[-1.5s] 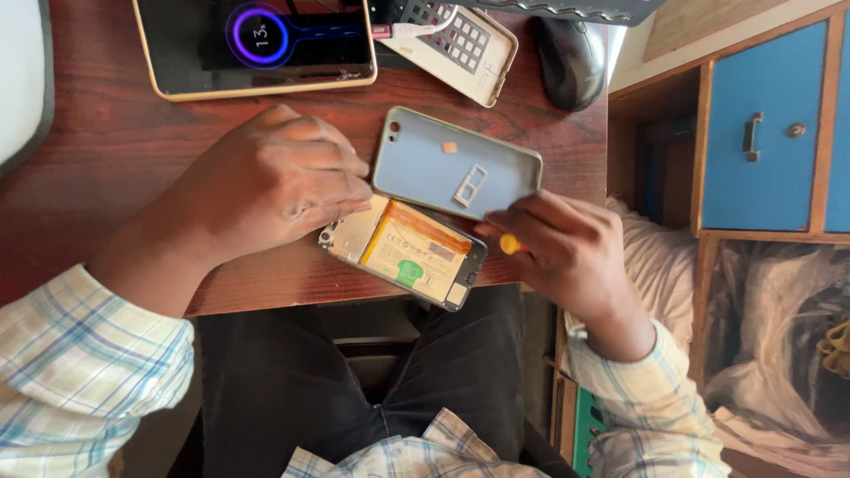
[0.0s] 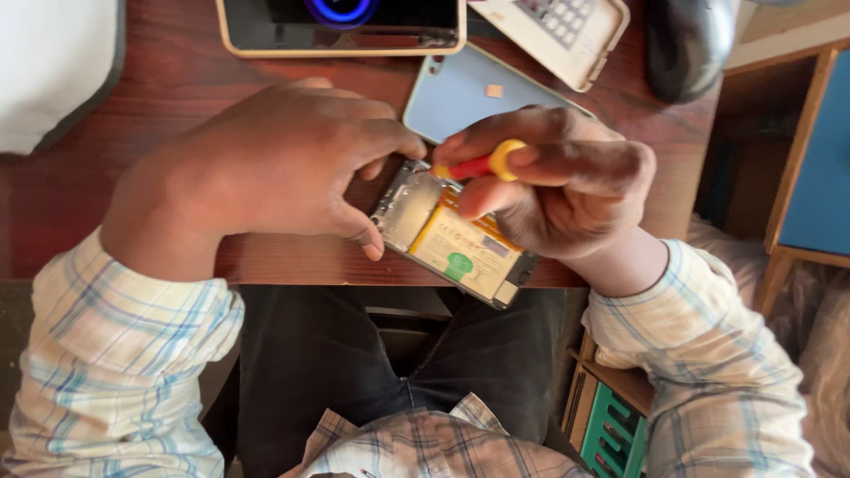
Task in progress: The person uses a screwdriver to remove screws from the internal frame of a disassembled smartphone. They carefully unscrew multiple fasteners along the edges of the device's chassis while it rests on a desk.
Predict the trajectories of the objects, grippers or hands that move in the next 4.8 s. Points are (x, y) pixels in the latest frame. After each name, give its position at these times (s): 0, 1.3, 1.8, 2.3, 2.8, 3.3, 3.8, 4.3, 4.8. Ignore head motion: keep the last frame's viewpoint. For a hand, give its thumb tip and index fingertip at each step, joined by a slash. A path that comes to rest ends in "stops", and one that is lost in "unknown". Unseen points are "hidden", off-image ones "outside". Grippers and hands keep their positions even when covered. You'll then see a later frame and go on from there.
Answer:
red and yellow screwdriver: (475, 166) (455, 162) (458, 148) (448, 160) (456, 154) (464, 159) (458, 157) (445, 167) (455, 178)
wooden sliding keyboard tray: hidden hidden hidden hidden hidden hidden (344, 281) (346, 381) (346, 381)
left hand: (376, 249)/(416, 149) (372, 251)/(410, 151) (372, 249)/(400, 155) (381, 256)/(399, 150) (374, 251)/(385, 156) (379, 303)/(387, 291) (347, 268)/(349, 248) (376, 396)/(387, 407) (401, 213)/(388, 156)
right hand: (479, 207)/(512, 149) (441, 242)/(492, 162) (466, 172)/(487, 127) (439, 172)/(455, 135) (473, 182)/(487, 146) (466, 175)/(506, 148) (459, 183)/(483, 154) (433, 192)/(472, 160) (449, 215)/(484, 162)

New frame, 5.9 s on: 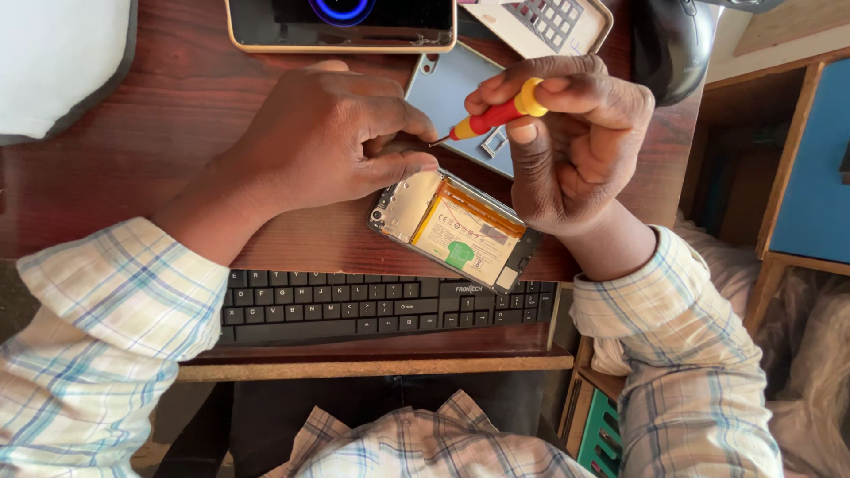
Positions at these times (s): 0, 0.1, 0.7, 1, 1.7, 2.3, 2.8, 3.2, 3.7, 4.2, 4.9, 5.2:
red and yellow screwdriver: (494, 117) (498, 117) (517, 116) (456, 138) (448, 133) (438, 136) (437, 133) (446, 142) (451, 133) (460, 138) stops
left hand: (431, 166)/(425, 137) (430, 158)/(421, 141) (416, 146)/(413, 128) (371, 213)/(365, 159) (374, 228)/(361, 169) (372, 233)/(374, 162) (372, 234)/(374, 165) (374, 236)/(374, 163) (375, 234)/(378, 167) (377, 232)/(379, 165) (391, 168)/(386, 145) (391, 168)/(387, 143)
right hand: (516, 134)/(555, 92) (519, 130)/(559, 87) (534, 127)/(579, 85) (462, 159)/(488, 127) (457, 153)/(477, 110) (435, 151)/(472, 114) (434, 141)/(455, 99) (446, 165)/(489, 116) (445, 154)/(491, 113) (457, 157)/(503, 121) (470, 145)/(501, 112) (475, 145)/(511, 116)

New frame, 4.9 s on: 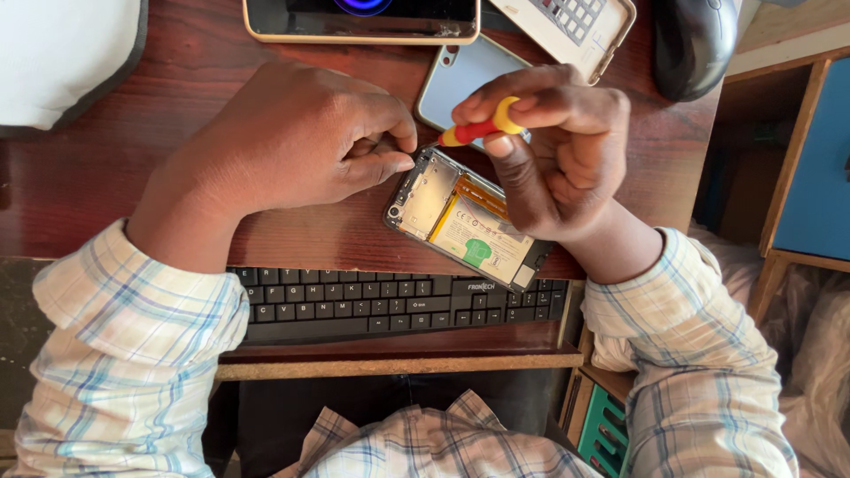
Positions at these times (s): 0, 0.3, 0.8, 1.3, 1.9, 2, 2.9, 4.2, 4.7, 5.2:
red and yellow screwdriver: (475, 130) (478, 131) (480, 131) (494, 123) (477, 169) (471, 169) (608, 74) (562, 116) (565, 118) (521, 144)
opened smartphone with exposed battery: (467, 219) (466, 219) (467, 220) (467, 221) (471, 229) (473, 233) (484, 231) stops
left hand: (404, 164)/(400, 140) (405, 163)/(401, 138) (406, 159)/(407, 136) (421, 151)/(405, 142) (417, 179)/(421, 153) (417, 181)/(421, 158) (472, 114)/(451, 108) (481, 127)/(468, 116) (477, 125)/(463, 117) (421, 147)/(400, 133)
right hand: (488, 141)/(523, 107) (494, 141)/(533, 111) (491, 142)/(527, 107) (508, 136)/(550, 101) (469, 183)/(509, 155) (461, 184)/(500, 156) (624, 97)/(705, 48) (552, 123)/(615, 90) (552, 127)/(604, 97) (517, 167)/(555, 126)

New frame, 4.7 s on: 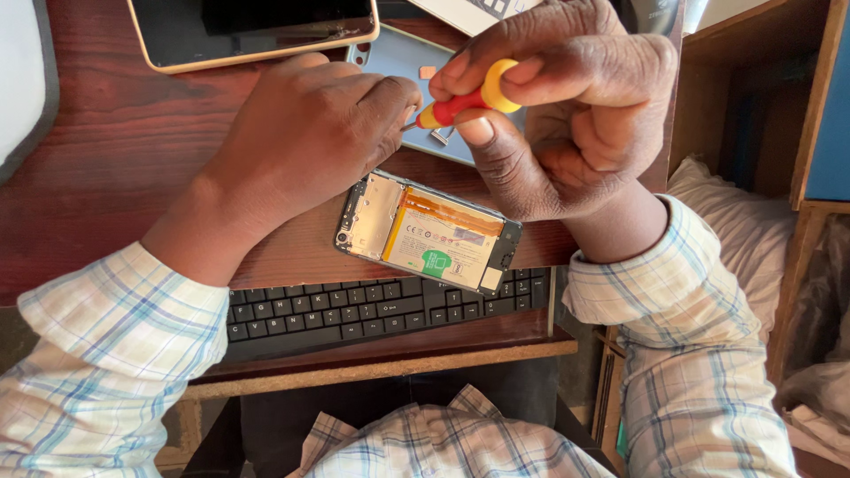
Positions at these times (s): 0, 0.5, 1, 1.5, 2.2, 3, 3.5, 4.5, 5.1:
red and yellow screwdriver: (461, 105) (421, 142) (355, 198) (354, 197) (353, 193) (336, 194) (337, 207) (324, 202) (327, 201)
opened smartphone with exposed battery: (428, 232) (428, 232) (396, 238) (399, 238) (395, 237) (393, 236) (389, 238) (385, 230) (388, 231)
left hand: (408, 116)/(391, 110) (348, 151)/(322, 140) (344, 274)/(328, 175) (343, 272)/(333, 177) (344, 273)/(328, 178) (344, 270)/(324, 184) (340, 276)/(321, 183) stops
right hand: (454, 115)/(493, 77) (425, 166)/(450, 116) (366, 225)/(366, 189) (361, 220)/(360, 183) (360, 228)/(357, 181) (355, 219)/(357, 177) (354, 254)/(357, 197) (338, 243)/(343, 189) (340, 237)/(346, 192)

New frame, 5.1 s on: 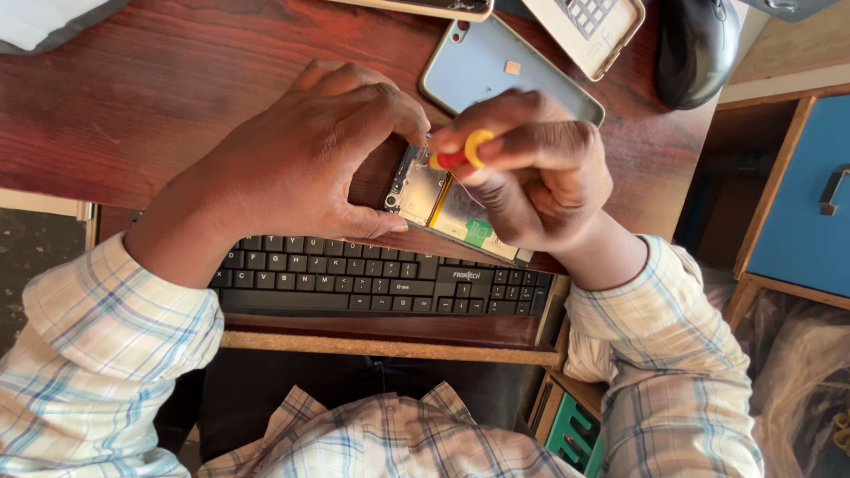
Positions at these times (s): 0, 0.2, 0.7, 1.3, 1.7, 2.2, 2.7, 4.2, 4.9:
red and yellow screwdriver: (457, 157) (465, 154) (485, 135) (567, 98) (617, 79) (478, 153) (471, 153) (478, 164) (472, 167)
left hand: (398, 238)/(416, 139) (402, 236)/(418, 135) (413, 227)/(413, 134) (440, 150)/(434, 134) (458, 114)/(466, 83) (404, 236)/(418, 134) stops
right hand: (448, 196)/(492, 152) (447, 196)/(485, 143) (490, 159)/(537, 114) (576, 107)/(650, 73) (622, 97)/(715, 52) (471, 185)/(504, 135) (464, 179)/(499, 132) (474, 194)/(493, 152) (471, 196)/(494, 141)

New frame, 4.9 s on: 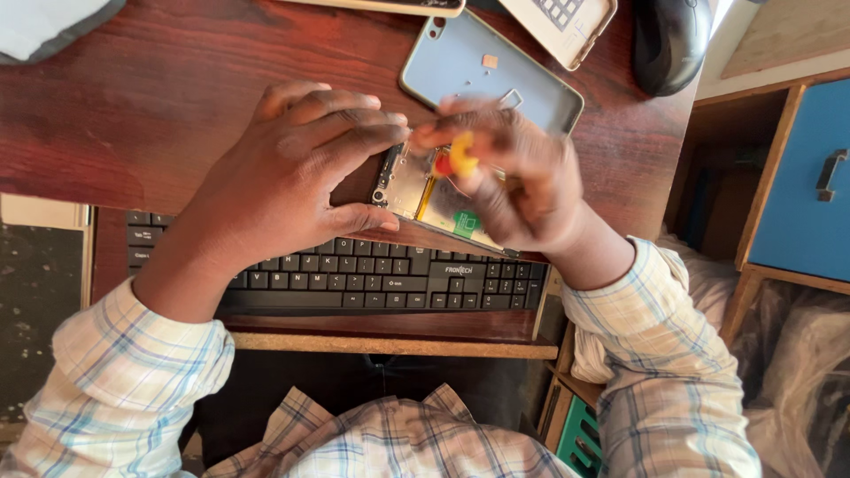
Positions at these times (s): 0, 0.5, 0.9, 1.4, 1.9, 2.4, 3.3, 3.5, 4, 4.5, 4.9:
red and yellow screwdriver: (452, 162) (467, 163) (466, 159) (461, 152) (466, 149) (478, 143) (610, 79) (590, 87) (453, 194) (443, 198) (430, 202)
left hand: (394, 238)/(403, 126) (394, 236)/(402, 128) (394, 238)/(403, 128) (398, 232)/(409, 173) (397, 231)/(409, 167) (397, 228)/(409, 166) (465, 117)/(459, 112) (443, 99)/(448, 85) (397, 239)/(391, 161) stops
right hand: (453, 192)/(473, 135) (456, 197)/(489, 149) (465, 181)/(487, 130) (466, 190)/(483, 141) (462, 189)/(492, 136) (485, 157)/(514, 122) (625, 96)/(691, 65) (615, 98)/(688, 60) (459, 225)/(474, 180) (437, 230)/(461, 186) (452, 266)/(453, 200)

